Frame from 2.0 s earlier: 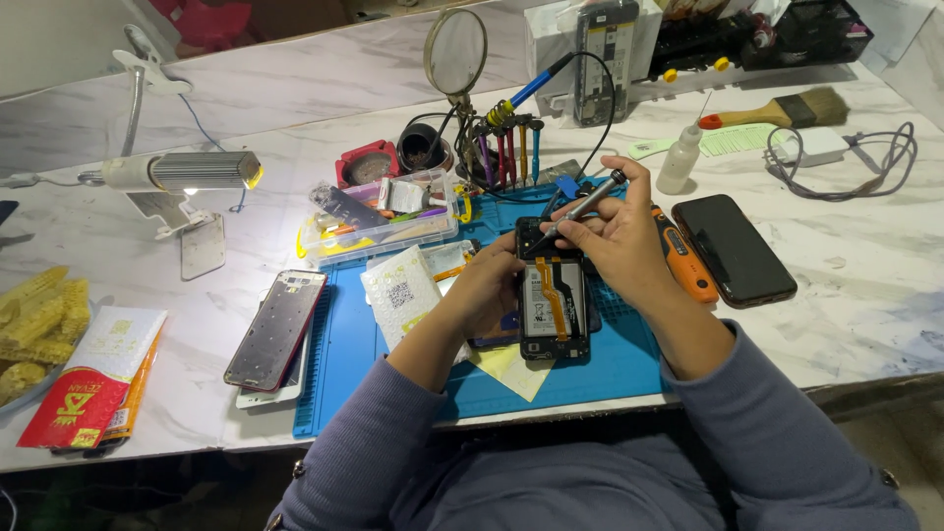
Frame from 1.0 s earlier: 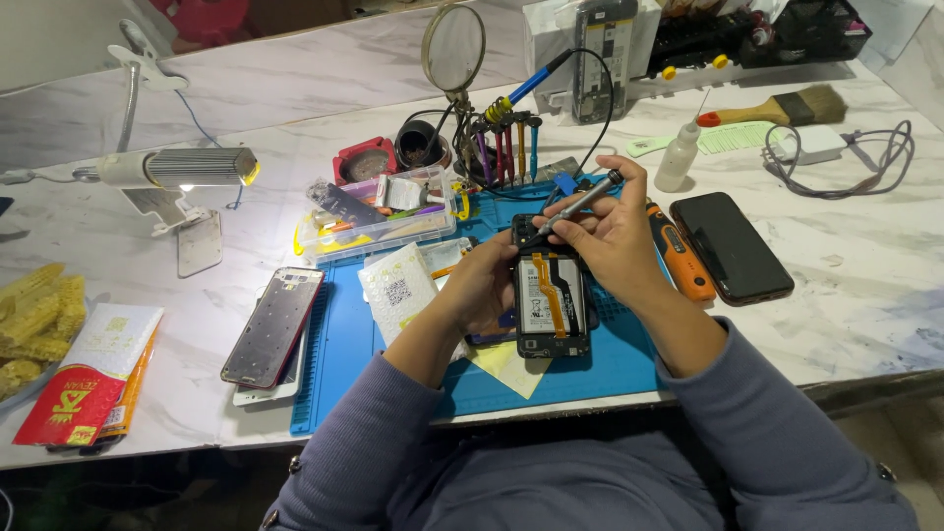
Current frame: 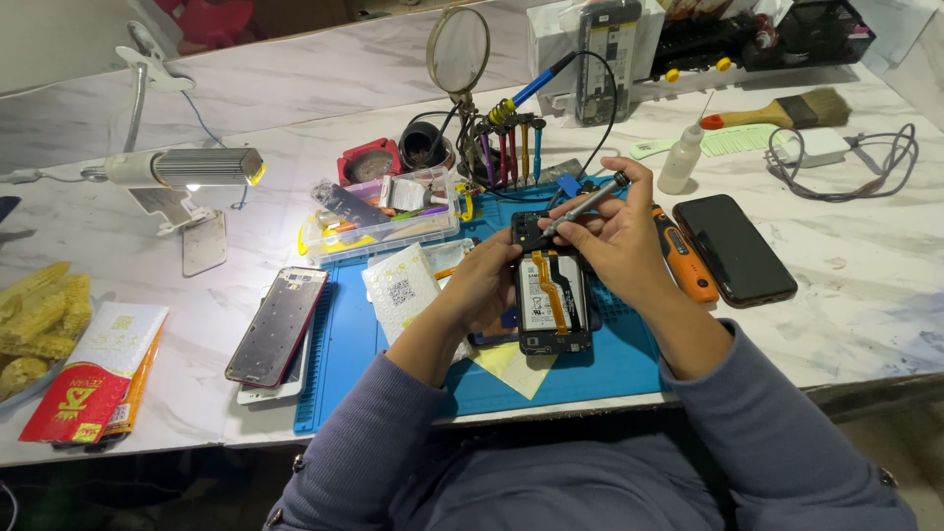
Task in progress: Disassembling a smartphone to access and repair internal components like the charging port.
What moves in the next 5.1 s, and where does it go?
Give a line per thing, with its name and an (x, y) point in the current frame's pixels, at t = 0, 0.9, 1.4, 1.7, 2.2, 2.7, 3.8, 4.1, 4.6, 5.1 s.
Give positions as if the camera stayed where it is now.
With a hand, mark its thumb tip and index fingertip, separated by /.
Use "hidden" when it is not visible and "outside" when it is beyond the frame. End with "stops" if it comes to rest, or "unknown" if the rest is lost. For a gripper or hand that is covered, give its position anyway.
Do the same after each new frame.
silver precision screwdriver: (580, 208) (579, 209) (579, 208) (579, 210) (578, 210) (580, 210) (567, 226) (571, 222) stops

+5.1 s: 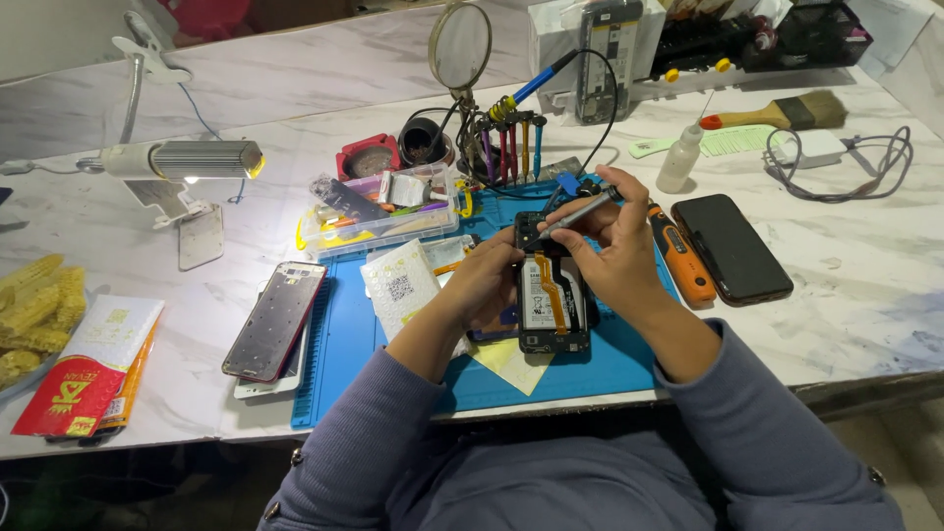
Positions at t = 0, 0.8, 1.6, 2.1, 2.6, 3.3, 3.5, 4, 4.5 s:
opened smartphone with exposed battery: (550, 283) (551, 284) (496, 210) (495, 209) (493, 211) (498, 209) stops
silver precision screwdriver: (574, 215) (560, 233) (532, 243) (531, 249) (529, 249) (530, 251) (538, 253) stops
left hand: (522, 256)/(545, 237) (526, 262)/(549, 239) (482, 229)/(471, 191) (483, 227)/(485, 184) (486, 228)/(493, 187) (487, 232)/(494, 189) (489, 232)/(499, 190) stops
right hand: (555, 231)/(602, 170) (549, 243)/(580, 203) (541, 245)/(545, 248) (531, 253)/(541, 253) (529, 255)/(537, 252) (529, 252)/(533, 253) (529, 254)/(541, 251) stops

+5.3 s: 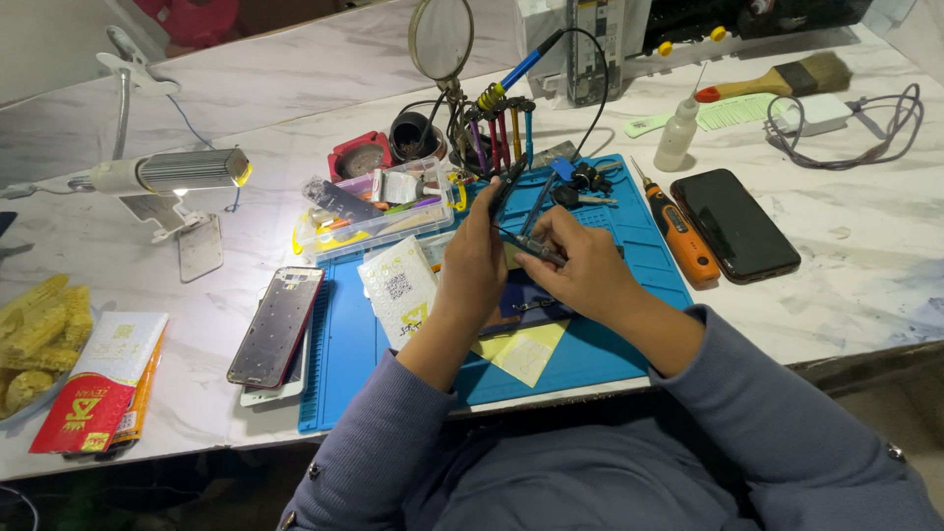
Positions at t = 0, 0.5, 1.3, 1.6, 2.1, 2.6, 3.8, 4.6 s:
opened smartphone with exposed battery: (500, 207) (492, 203) (462, 204) (442, 206) (449, 213) (457, 217) stops
silver precision screwdriver: (537, 249) (537, 240) (561, 208) (556, 218) (556, 262) (560, 243) (572, 212) (546, 259)
left hand: (492, 226)/(500, 184) (481, 219)/(473, 170) (437, 192)/(429, 170) (404, 193)/(418, 188) (410, 198)/(418, 199) (423, 196)/(433, 194) (429, 193)/(442, 186) (430, 195)/(442, 186)
right hand: (522, 251)/(534, 238) (525, 238)/(534, 244) (560, 211)/(555, 193) (551, 218)/(547, 202) (560, 259)/(560, 263) (568, 244)/(554, 241) (573, 231)/(565, 184) (544, 280)/(530, 226)

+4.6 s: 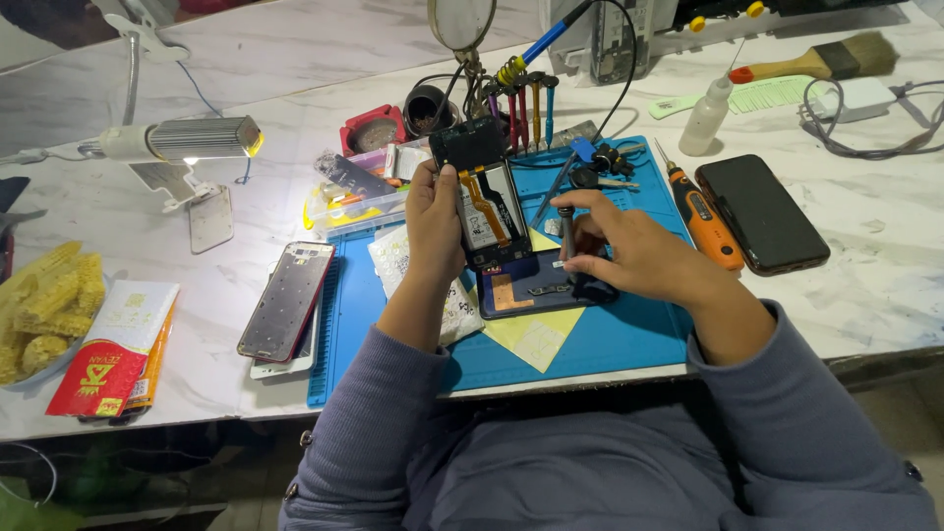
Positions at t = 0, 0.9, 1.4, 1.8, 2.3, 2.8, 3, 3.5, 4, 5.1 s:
opened smartphone with exposed battery: (482, 195) (565, 260) (566, 263) (563, 264) (562, 270) (561, 273) (561, 273) (559, 271) (557, 266) (546, 257)
silver precision screwdriver: (568, 240) (645, 158) (634, 164) (634, 164) (627, 168) (626, 168) (626, 168) (625, 171) stops
left hand: (449, 169)/(463, 160) (555, 224)/(563, 193) (553, 231)/(568, 200) (554, 227)/(565, 193) (551, 227)/(561, 218) (554, 229)/(561, 225) (554, 226)/(559, 228) (553, 225)/(555, 229) (552, 224)/(554, 226) (543, 218)/(552, 222)
right hand: (564, 262)/(553, 205) (627, 165)/(698, 104) (618, 171)/(681, 110) (616, 173)/(680, 109) (608, 178)/(665, 115) (606, 181)/(662, 116) (608, 182)/(663, 116) (607, 184)/(664, 116) (599, 192)/(659, 126) (614, 182)/(664, 121)

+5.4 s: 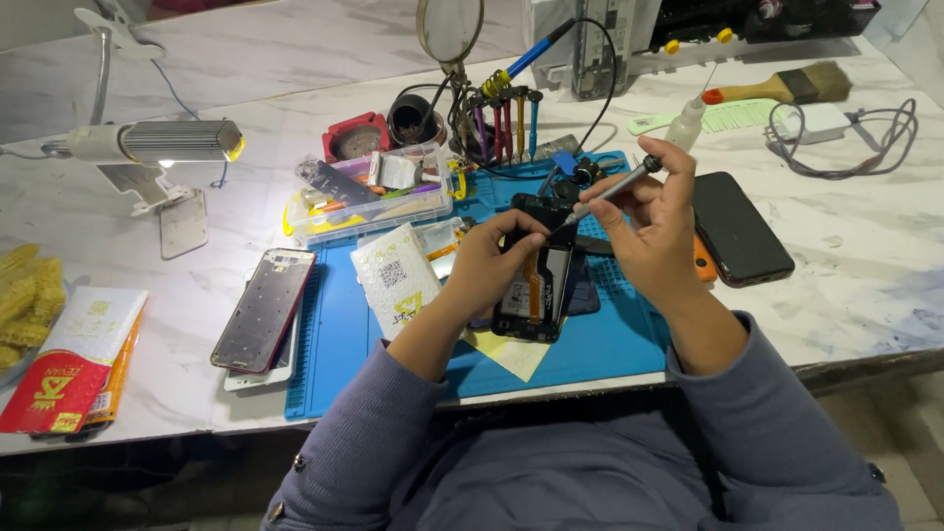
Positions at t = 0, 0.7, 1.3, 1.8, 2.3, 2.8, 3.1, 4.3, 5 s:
opened smartphone with exposed battery: (534, 268) (534, 267) (531, 266) (476, 228) (459, 217) (467, 216) (508, 244) (558, 286) (559, 285)
silver precision screwdriver: (611, 190) (598, 186) (562, 201) (580, 237) (542, 251) (536, 269) (609, 200) (597, 183) (589, 191)
left hand: (539, 232)/(543, 233) (540, 234)/(542, 237) (537, 232)/(542, 235) (471, 198)/(474, 173) (445, 189)/(414, 145) (451, 192)/(424, 146) (493, 216)/(477, 177) (543, 256)/(548, 219) (542, 251)/(551, 215)
right hand: (595, 200)/(642, 143) (599, 201)/(567, 211) (551, 226)/(550, 233) (562, 234)/(564, 236) (548, 279)/(550, 274) (544, 298)/(549, 294) (586, 220)/(589, 185) (560, 206)/(562, 211) (555, 209)/(553, 211)

